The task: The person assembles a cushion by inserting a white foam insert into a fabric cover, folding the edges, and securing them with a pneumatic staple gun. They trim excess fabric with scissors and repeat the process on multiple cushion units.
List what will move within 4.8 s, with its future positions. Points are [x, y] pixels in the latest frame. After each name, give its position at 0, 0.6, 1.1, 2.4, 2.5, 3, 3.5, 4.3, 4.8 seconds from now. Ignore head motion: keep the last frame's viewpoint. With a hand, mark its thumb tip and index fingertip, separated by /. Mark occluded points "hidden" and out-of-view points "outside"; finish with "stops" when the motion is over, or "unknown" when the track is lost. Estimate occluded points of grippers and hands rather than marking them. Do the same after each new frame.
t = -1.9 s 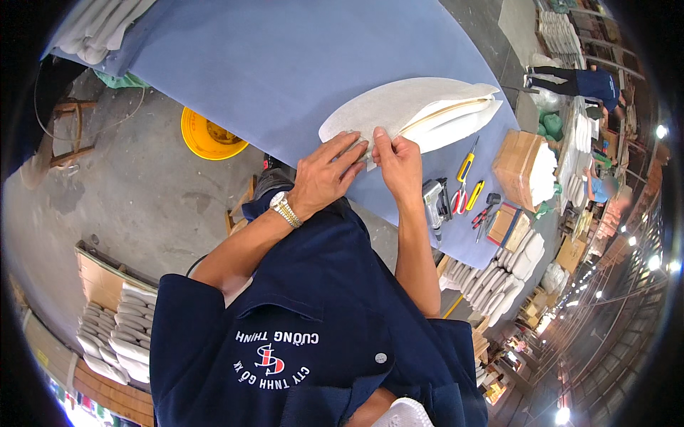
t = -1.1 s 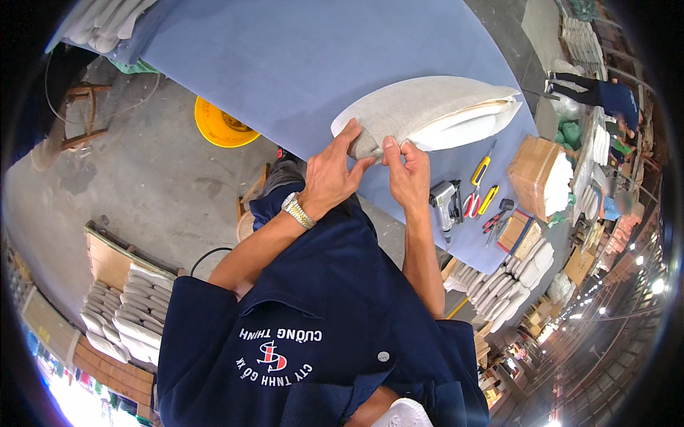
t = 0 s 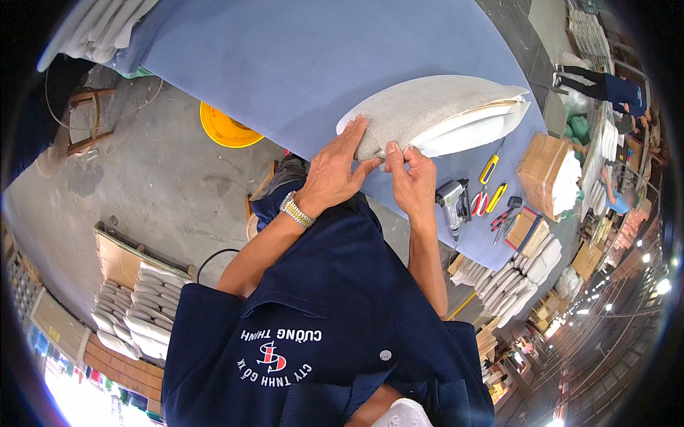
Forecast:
light grey fabric-covered cushion: [432, 114] [434, 107] [437, 99] [430, 112] [428, 113] [435, 120] [433, 122] [435, 127] [423, 126]
silver pneumatic staple gun: [452, 201] [452, 201] [452, 201] [446, 197] [448, 192] [410, 197] [405, 196] [394, 212] [393, 209]
left hand: [376, 163]/[362, 122] [371, 149]/[370, 116] [357, 135]/[359, 112] [365, 140]/[361, 102] [368, 144]/[363, 106] [374, 156]/[380, 115] [371, 161]/[381, 118] [353, 185]/[384, 136] [361, 175]/[391, 140]
right hand: [389, 145]/[390, 164] [381, 135]/[380, 151] [370, 127]/[364, 142] [439, 207]/[455, 193] [440, 203]/[454, 192] [393, 209]/[402, 189] [391, 203]/[399, 190] [383, 216]/[390, 193] [378, 221]/[389, 197]

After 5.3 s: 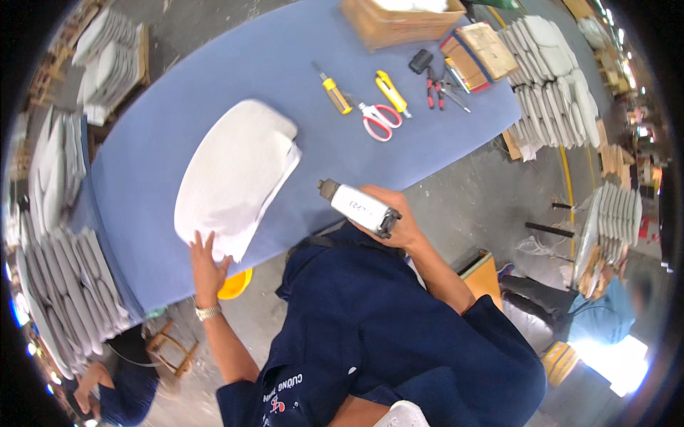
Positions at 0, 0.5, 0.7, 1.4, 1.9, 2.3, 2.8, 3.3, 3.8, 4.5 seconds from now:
silver pneumatic staple gun: [359, 207] [473, 167] [491, 205] [484, 227] [522, 189] [534, 163] [527, 153] [515, 159] [476, 216] [399, 178]
left hand: [226, 254]/[213, 226] [438, 169]/[434, 133] [453, 224]/[465, 183] [442, 174]/[450, 152] [444, 89]/[455, 87] [435, 87]/[439, 81] [518, 78]/[513, 56] [551, 133]/[561, 118] [481, 257]/[485, 220] [402, 219]/[373, 204]
right hand: [353, 224]/[350, 197] [475, 173]/[469, 148] [515, 221]/[504, 189] [524, 239]/[518, 208] [547, 202]/[534, 182] [556, 178]/[546, 164] [549, 159]/[538, 141] [541, 149]/[525, 141] [496, 170]/[478, 178] [422, 145]/[389, 160]

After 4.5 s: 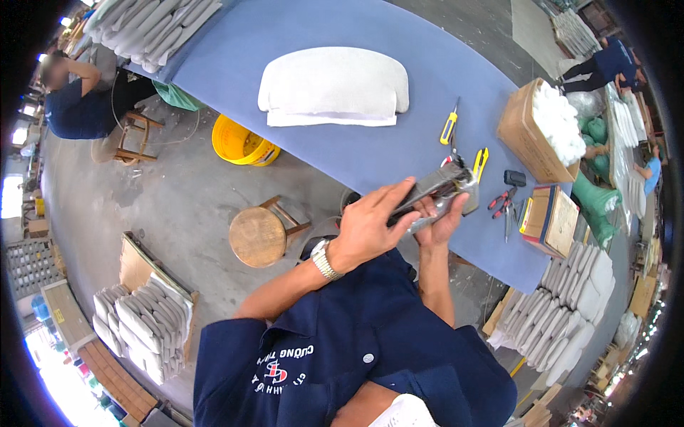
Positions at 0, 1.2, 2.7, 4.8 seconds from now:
light grey fabric-covered cushion: [333, 85] [327, 112] [351, 139] [355, 111]
silver pneumatic staple gun: [436, 195] [402, 169] [415, 180] [415, 180]
left hand: [411, 215]/[410, 178] [251, 103]/[244, 108] [354, 159]/[368, 124] [317, 125]/[301, 97]
right hand: [470, 197]/[443, 180] [412, 151]/[418, 143] [395, 131]/[397, 144] [400, 104]/[397, 107]

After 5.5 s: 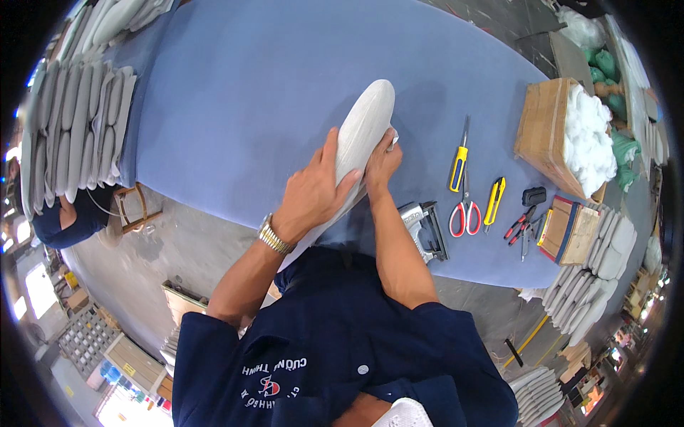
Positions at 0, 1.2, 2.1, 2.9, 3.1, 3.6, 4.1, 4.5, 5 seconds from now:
light grey fabric-covered cushion: [353, 155] [311, 171] [351, 214] [363, 205] [363, 201] [364, 198] [365, 197] [370, 197] [374, 206]
left hand: [356, 173]/[329, 131] [234, 198]/[242, 197] [368, 248]/[381, 196] [362, 237]/[389, 199] [359, 233]/[388, 199] [363, 232]/[391, 193] [372, 225]/[403, 189] [369, 225]/[405, 192] [367, 228]/[400, 179]
right hand: [392, 128]/[380, 130] [370, 135]/[376, 135] [394, 212]/[398, 215] [400, 203]/[404, 213] [395, 204]/[401, 209] [398, 198]/[401, 201] [411, 194]/[411, 204] [406, 203]/[410, 211] [410, 199]/[409, 212]

